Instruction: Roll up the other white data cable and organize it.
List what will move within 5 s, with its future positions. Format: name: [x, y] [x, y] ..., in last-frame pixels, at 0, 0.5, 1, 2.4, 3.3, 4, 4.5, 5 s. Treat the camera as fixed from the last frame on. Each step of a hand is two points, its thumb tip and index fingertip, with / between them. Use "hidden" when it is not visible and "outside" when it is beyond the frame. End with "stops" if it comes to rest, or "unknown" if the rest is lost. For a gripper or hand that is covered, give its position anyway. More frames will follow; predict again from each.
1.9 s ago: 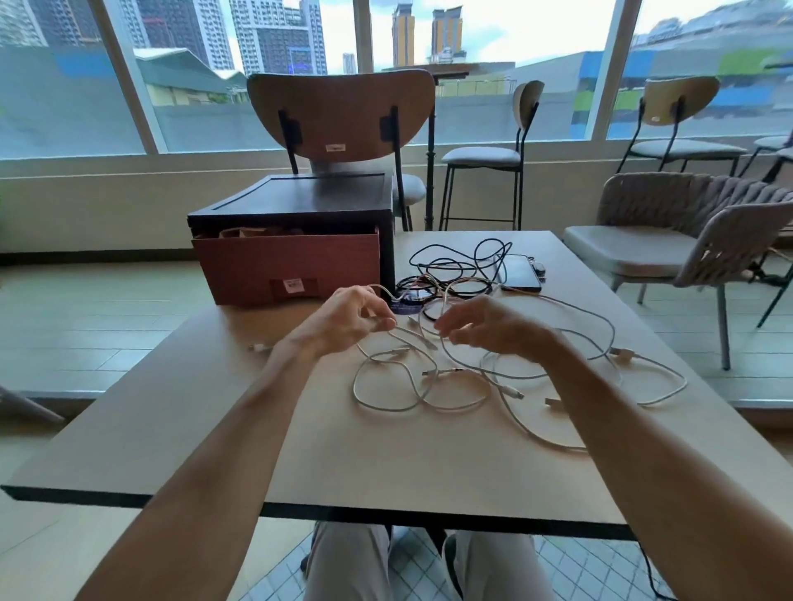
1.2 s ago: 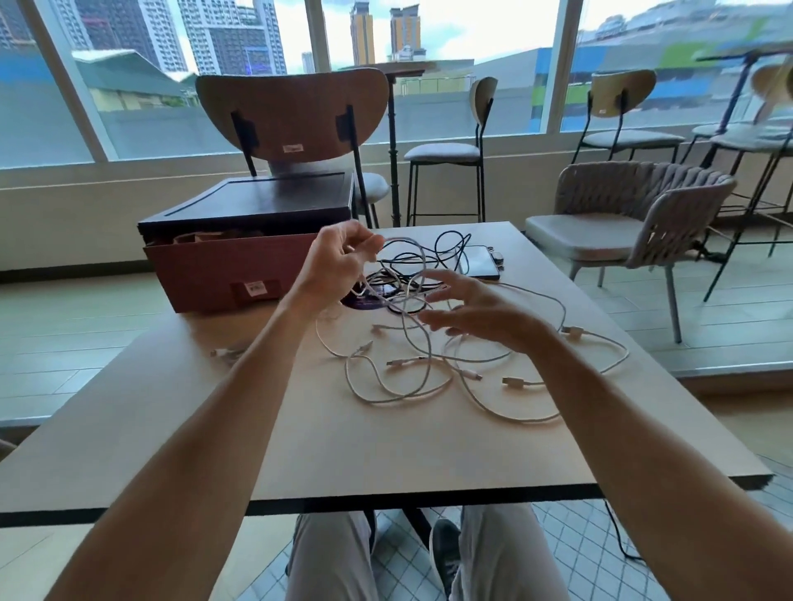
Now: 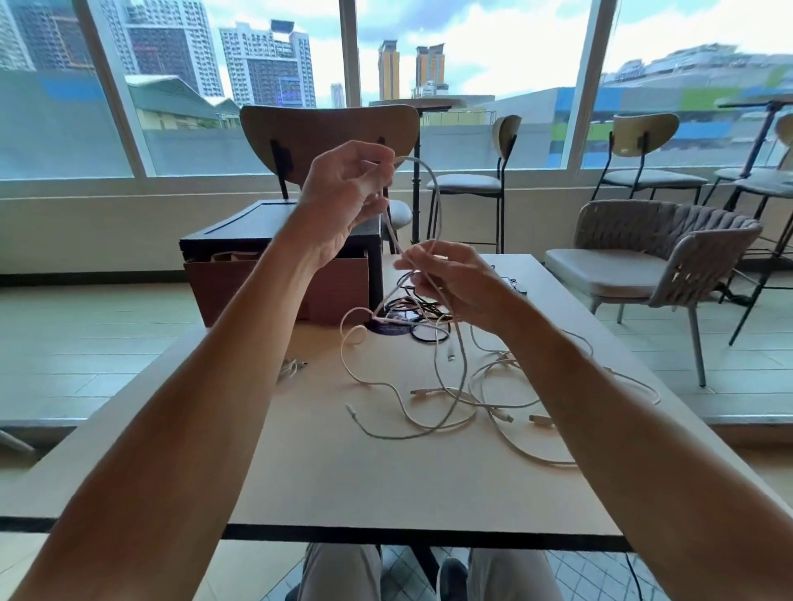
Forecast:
white data cable: [415, 254] [367, 248] [427, 293] [398, 295] [402, 317] [398, 299] [407, 282] [421, 282]
left hand: [393, 172]/[397, 164] [305, 205]/[306, 200] [394, 260]/[396, 250] [417, 226]/[419, 229] [429, 284]/[438, 292] [436, 251]/[442, 252] [420, 231]/[418, 227] [415, 220]/[420, 223]
right hand: [413, 257]/[402, 264] [462, 267]/[463, 280] [480, 236]/[458, 241] [436, 237]/[421, 241] [486, 209]/[472, 203] [458, 237]/[446, 242] [437, 242]/[423, 256] [455, 219]/[440, 224]

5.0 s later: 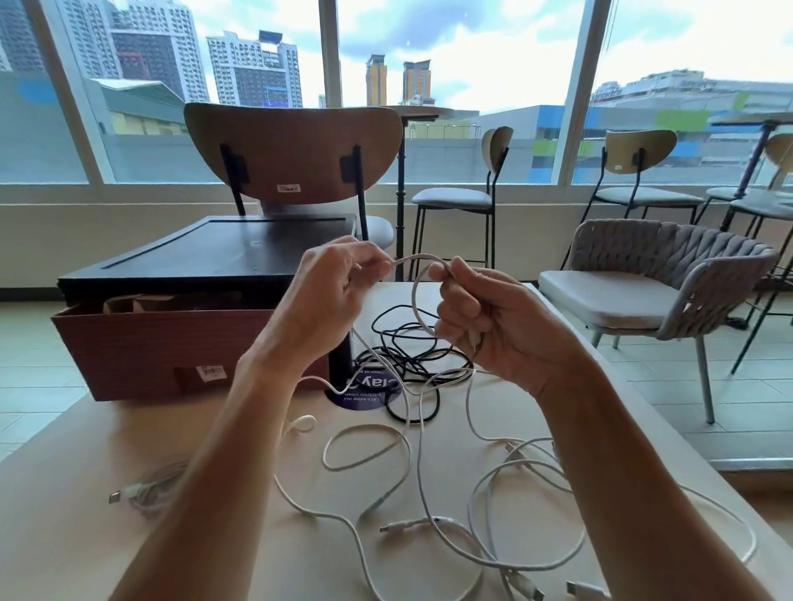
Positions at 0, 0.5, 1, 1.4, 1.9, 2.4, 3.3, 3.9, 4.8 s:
white data cable: [396, 359] [421, 292] [449, 320] [426, 317] [429, 291] [467, 263] [437, 302] [424, 299] [464, 286]
left hand: [389, 263]/[397, 267] [411, 297]/[414, 307] [423, 346]/[423, 352] [410, 281]/[387, 277] [379, 255]/[391, 252] [422, 303]/[436, 285] [404, 260]/[404, 254] [387, 254]/[392, 259] [439, 341]/[431, 333]
right hand: [449, 266]/[426, 275] [459, 255]/[441, 248] [484, 268]/[467, 257] [426, 300]/[399, 309] [460, 264]/[445, 276] [502, 239]/[464, 220] [443, 287]/[420, 288] [453, 274]/[423, 295] [470, 265]/[445, 270]

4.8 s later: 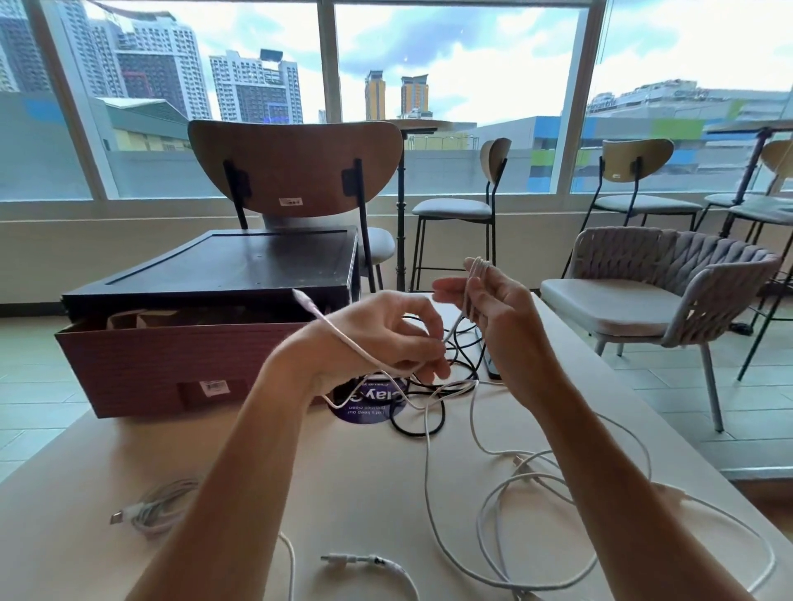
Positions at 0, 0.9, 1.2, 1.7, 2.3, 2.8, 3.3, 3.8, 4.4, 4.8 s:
white data cable: [468, 297] [417, 316] [427, 310] [431, 310] [434, 317] [431, 314] [440, 304] [426, 311] [436, 299] [424, 306]
left hand: [445, 354]/[436, 345] [390, 254]/[399, 277] [411, 298]/[427, 294] [417, 298]/[422, 301] [416, 316]/[420, 308] [379, 272]/[380, 264] [380, 295]/[393, 310] [366, 288]/[370, 288] [421, 283]/[428, 287] [425, 301]/[419, 303]
right hand: [473, 276]/[449, 282] [438, 298]/[394, 321] [452, 285]/[418, 308] [454, 282]/[445, 294] [452, 300]/[450, 303] [455, 294]/[451, 297] [465, 285]/[466, 289] [448, 292]/[444, 296] [457, 283]/[454, 287] [445, 291]/[446, 293]

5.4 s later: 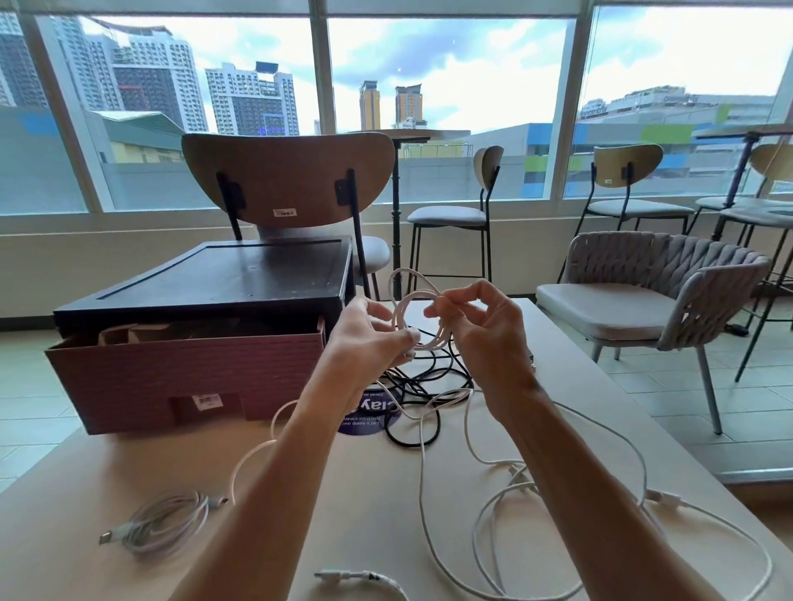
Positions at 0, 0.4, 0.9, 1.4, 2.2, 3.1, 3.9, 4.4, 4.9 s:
white data cable: [419, 316] [464, 305] [447, 312] [443, 310] [434, 301] [420, 306] [412, 310] stops
left hand: [420, 331]/[394, 316] [449, 358]/[443, 350] [439, 377]/[430, 366] [405, 346]/[410, 337] [413, 316]/[413, 310] [407, 304]/[413, 301] [411, 316]/[405, 307] [422, 332]/[410, 310] [418, 325]/[398, 320]
right hand: [440, 304]/[442, 305] [484, 286]/[492, 286] [470, 294]/[464, 292] [467, 298]/[463, 293] [449, 307]/[450, 292] [434, 321]/[431, 309] [429, 323]/[429, 313] [438, 314]/[429, 308] [433, 325]/[423, 313]

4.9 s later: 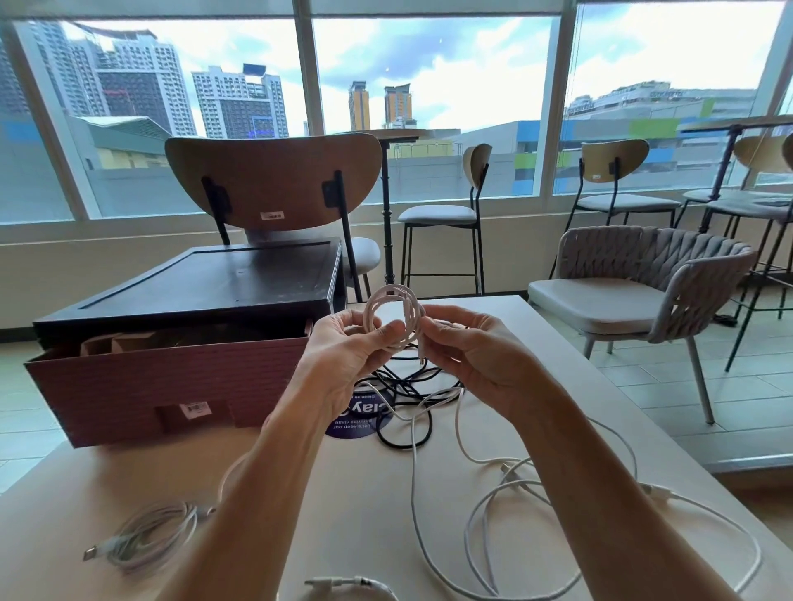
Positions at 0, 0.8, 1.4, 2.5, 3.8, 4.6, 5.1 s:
white data cable: [394, 315] [401, 333] [406, 352] [412, 347] [421, 345] [380, 384] [161, 461]
left hand: [406, 326]/[386, 321] [408, 322]/[408, 295] [401, 318]/[388, 324] [393, 310]/[389, 310] [399, 333]/[398, 320] [376, 366]/[377, 357] [147, 448]/[154, 445]
right hand: [420, 325]/[410, 314] [420, 323]/[407, 319] [425, 330]/[411, 326] [423, 325]/[413, 314] [423, 326]/[422, 311] [391, 361]/[393, 357] [245, 437]/[245, 426]

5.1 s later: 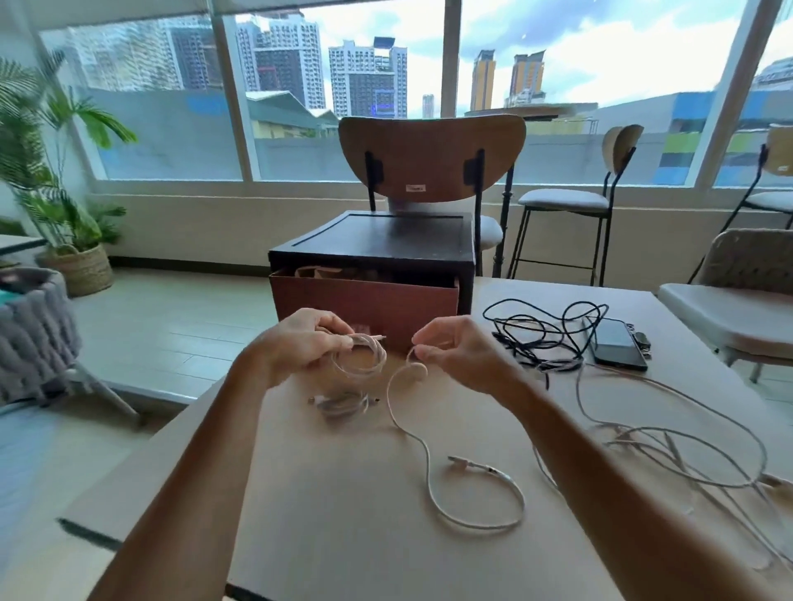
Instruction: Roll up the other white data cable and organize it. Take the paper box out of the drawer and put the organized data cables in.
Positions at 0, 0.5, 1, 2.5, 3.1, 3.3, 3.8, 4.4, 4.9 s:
white data cable: [358, 354] [341, 397] stops
reddish-brown drawer: [365, 310] [365, 310] [365, 310] [347, 335] stops
brown paper box: hidden hidden hidden [374, 297] [392, 303] [395, 302] [385, 278] [447, 278] [473, 369]
left hand: [351, 344]/[354, 343] [336, 383]/[333, 382] [349, 322]/[350, 307] [353, 290]/[351, 288] [365, 315]/[357, 319] [366, 312]/[364, 318] [352, 250]/[362, 255] [383, 248]/[391, 249] [418, 371]/[413, 341]
right hand: [415, 351]/[413, 344] [390, 392]/[384, 396] [428, 305]/[424, 296] [453, 259]/[450, 252] [452, 261]/[449, 253] [453, 260]/[451, 252] [443, 258]/[456, 254] [506, 265]/[506, 235] [529, 363]/[538, 323]

